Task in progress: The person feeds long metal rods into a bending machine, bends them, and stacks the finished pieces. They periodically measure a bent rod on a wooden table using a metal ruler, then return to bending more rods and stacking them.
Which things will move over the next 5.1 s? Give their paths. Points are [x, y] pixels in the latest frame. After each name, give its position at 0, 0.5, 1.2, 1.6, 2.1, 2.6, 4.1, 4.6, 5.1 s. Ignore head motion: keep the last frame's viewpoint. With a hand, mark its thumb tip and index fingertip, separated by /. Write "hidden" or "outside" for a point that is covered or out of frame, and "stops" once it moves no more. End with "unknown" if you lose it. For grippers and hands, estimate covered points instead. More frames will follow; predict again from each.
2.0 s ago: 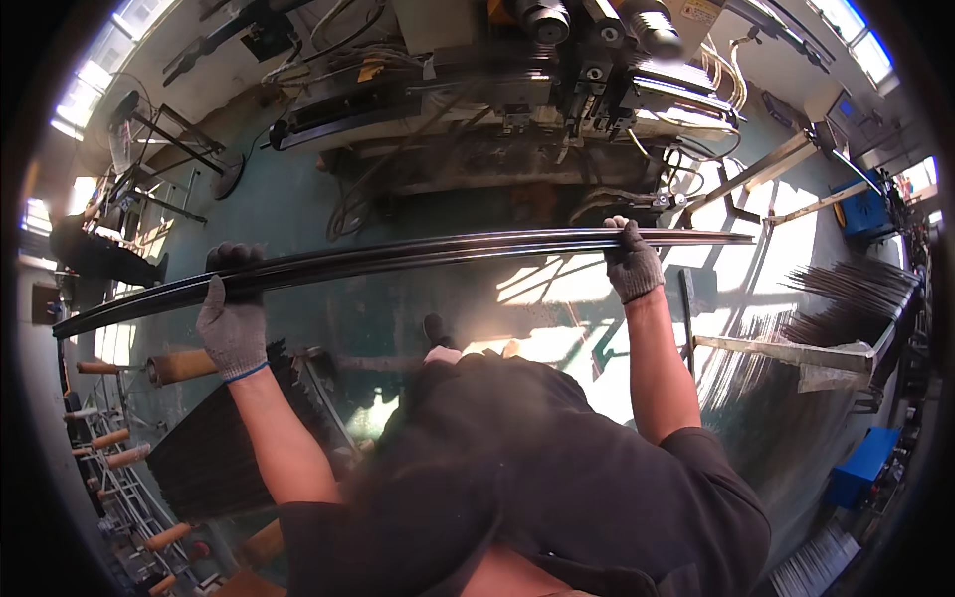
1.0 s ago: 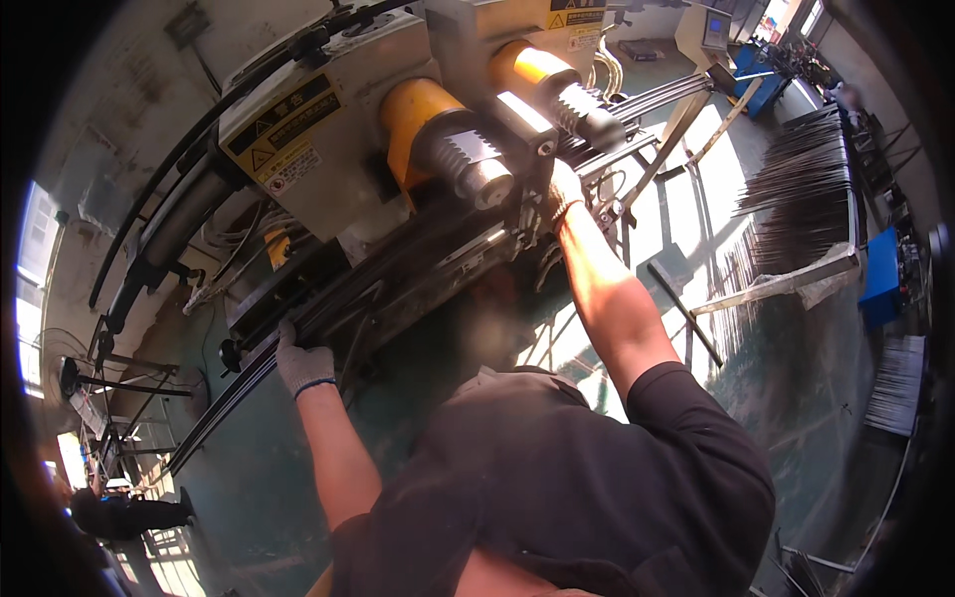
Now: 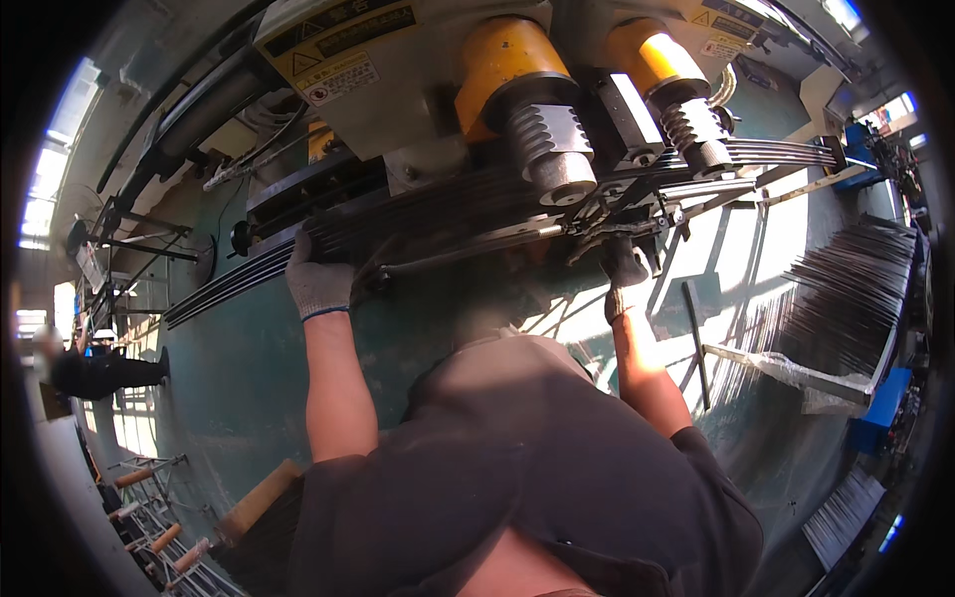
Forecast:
bundle of black metal rods: [485, 206] [462, 212] [372, 223] [374, 226] [425, 215] [497, 265] [497, 265] [540, 160] [566, 167]
left hand: [298, 231]/[311, 216] [313, 240]/[324, 227] [172, 319]/[178, 309] [172, 319]/[174, 306] [165, 327]/[177, 310] [282, 331]/[299, 316] [384, 296]/[374, 281] [190, 185]/[207, 154] unknown
right hand: [626, 236]/[615, 238] [592, 285]/[585, 287] [556, 366]/[552, 375] [553, 362]/[548, 371] [529, 338]/[531, 338] [565, 317]/[572, 323] [606, 291]/[614, 286] [638, 151]/[620, 148] [622, 133]/[606, 126]

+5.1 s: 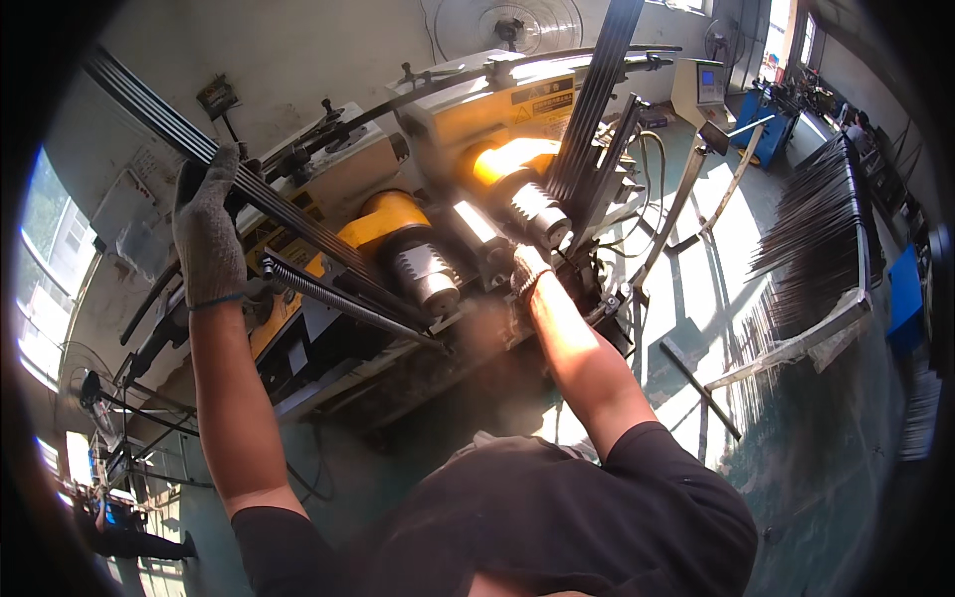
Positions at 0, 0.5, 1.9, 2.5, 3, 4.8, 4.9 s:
bundle of black metal rods: [477, 284] [477, 285] [474, 296] [481, 297] [471, 301] [860, 312] [846, 289]
left hand: [219, 152]/[229, 148] [338, 107]/[327, 103] [304, 68]/[298, 75] [294, 114]/[295, 124] [295, 123]/[290, 119] [680, 404]/[678, 400] [706, 388]/[701, 384]
right hand: [497, 237]/[485, 237] [497, 236]/[485, 235] [500, 232]/[491, 228] [503, 254]/[496, 256] [500, 243]/[496, 244] [867, 298]/[870, 296] [857, 284]/[858, 279]

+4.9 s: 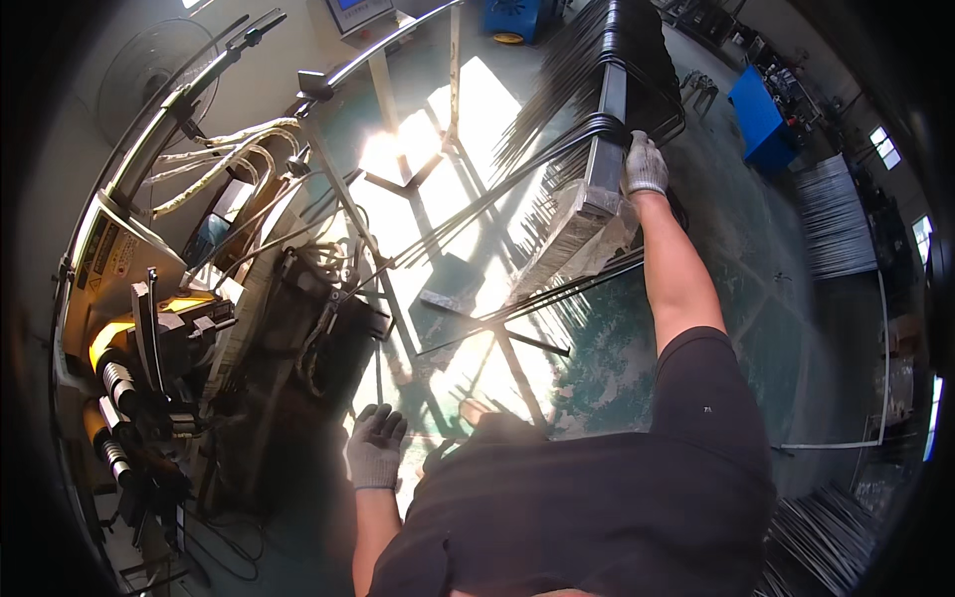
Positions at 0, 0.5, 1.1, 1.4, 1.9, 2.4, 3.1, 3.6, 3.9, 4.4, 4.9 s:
bundle of black metal rods: [634, 146] [648, 108] hidden hidden hidden hidden hidden hidden hidden hidden hidden
single U-shaped black metal rod: hidden hidden [482, 291] [360, 564] outside outside hidden outside outside outside outside
left hand: [373, 416]/[373, 407] [378, 471]/[376, 466] [397, 566]/[395, 557] outside outside outside outside outside outside outside outside
right hand: [633, 145]/[636, 135] [649, 124]/[640, 105] [452, 304]/[424, 285] [365, 565]/[353, 559] outside outside unknown

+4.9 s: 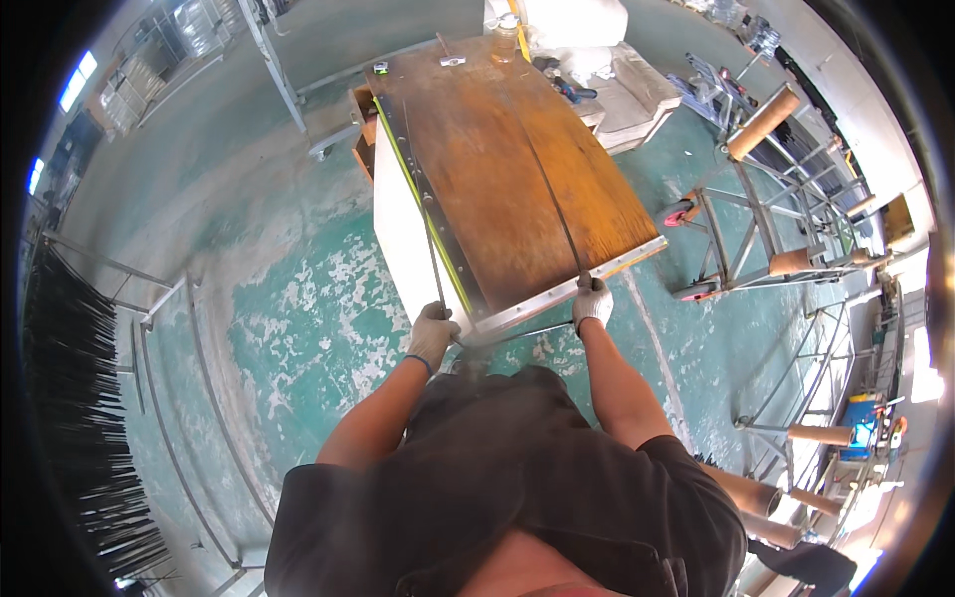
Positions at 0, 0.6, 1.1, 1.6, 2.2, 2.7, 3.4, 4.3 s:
single U-shaped black metal rod: [522, 333] [531, 292] [540, 286] stops
left hand: [454, 327]/[444, 307] [501, 308]/[502, 298] [512, 306]/[512, 299] [516, 313]/[514, 310] [514, 311]/[511, 304] [503, 282]/[497, 277] [516, 311]/[514, 298] [510, 317]/[508, 313]
right hand: [583, 273]/[583, 284] [562, 278]/[561, 273] [570, 274]/[572, 271] [568, 282]/[570, 280] [587, 256]/[584, 254] [573, 255]/[571, 239] [558, 288]/[554, 284] [588, 262]/[594, 253]

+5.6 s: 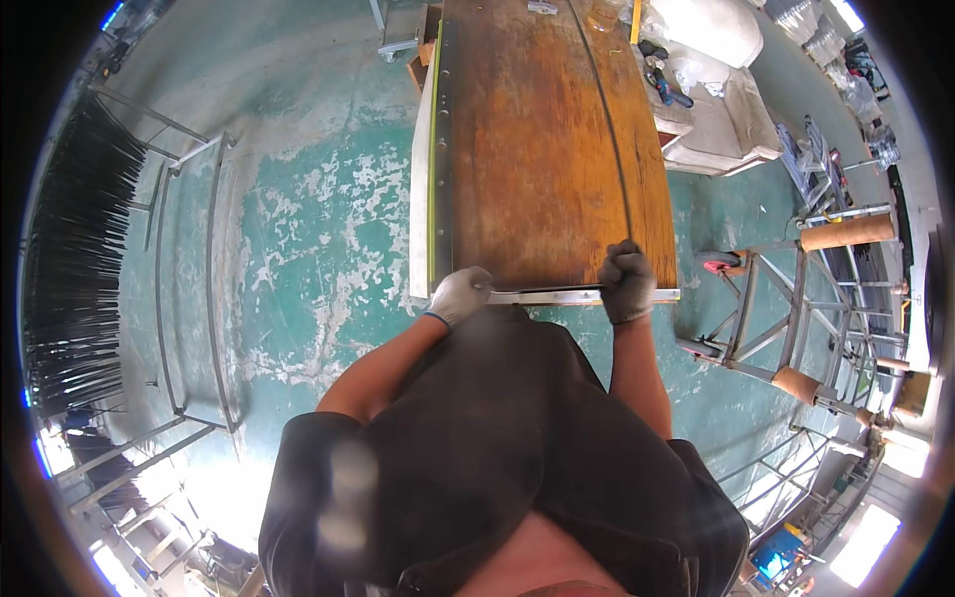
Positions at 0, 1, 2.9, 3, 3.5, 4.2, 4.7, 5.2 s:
single U-shaped black metal rod: [545, 288] [513, 284] [521, 294] [513, 290] [405, 348] [264, 438] [207, 503] [189, 537]
left hand: [487, 289]/[487, 277] [470, 281]/[473, 271] [463, 312]/[459, 305] [460, 313]/[457, 308] [391, 366]/[390, 356] [257, 467]/[256, 454] [209, 519]/[210, 515] [185, 546]/[185, 539]
right hand: [620, 261]/[624, 257] [536, 269]/[540, 255] [575, 270]/[571, 265] [568, 269]/[565, 264] [355, 411]/[348, 387] [248, 395]/[255, 397] [197, 482]/[195, 468] [186, 524]/[190, 518]

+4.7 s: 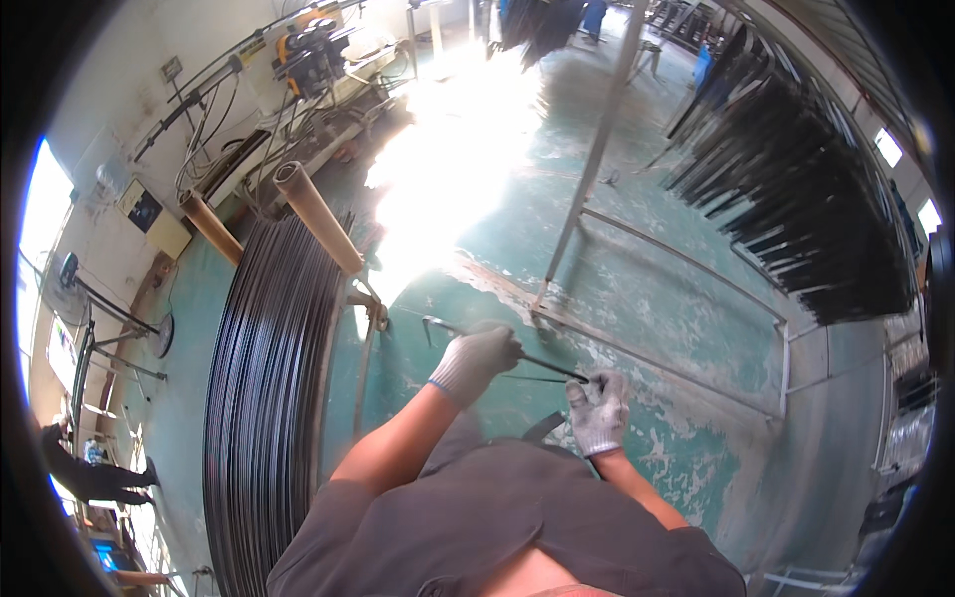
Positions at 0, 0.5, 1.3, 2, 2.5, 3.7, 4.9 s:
single U-shaped black metal rod: [530, 360] [468, 187] [471, 43] outside outside outside hidden
left hand: [503, 337]/[507, 338] [458, 162]/[467, 169] [424, 131]/[429, 135] [432, 72]/[435, 75] [447, 56]/[447, 61] [446, 57]/[446, 61] [439, 64]/[440, 66]
right hand: [574, 384]/[590, 385] [497, 214]/[499, 226] [485, 48]/[488, 49] [509, 1]/[512, 2] outside outside [504, 9]/[507, 9]

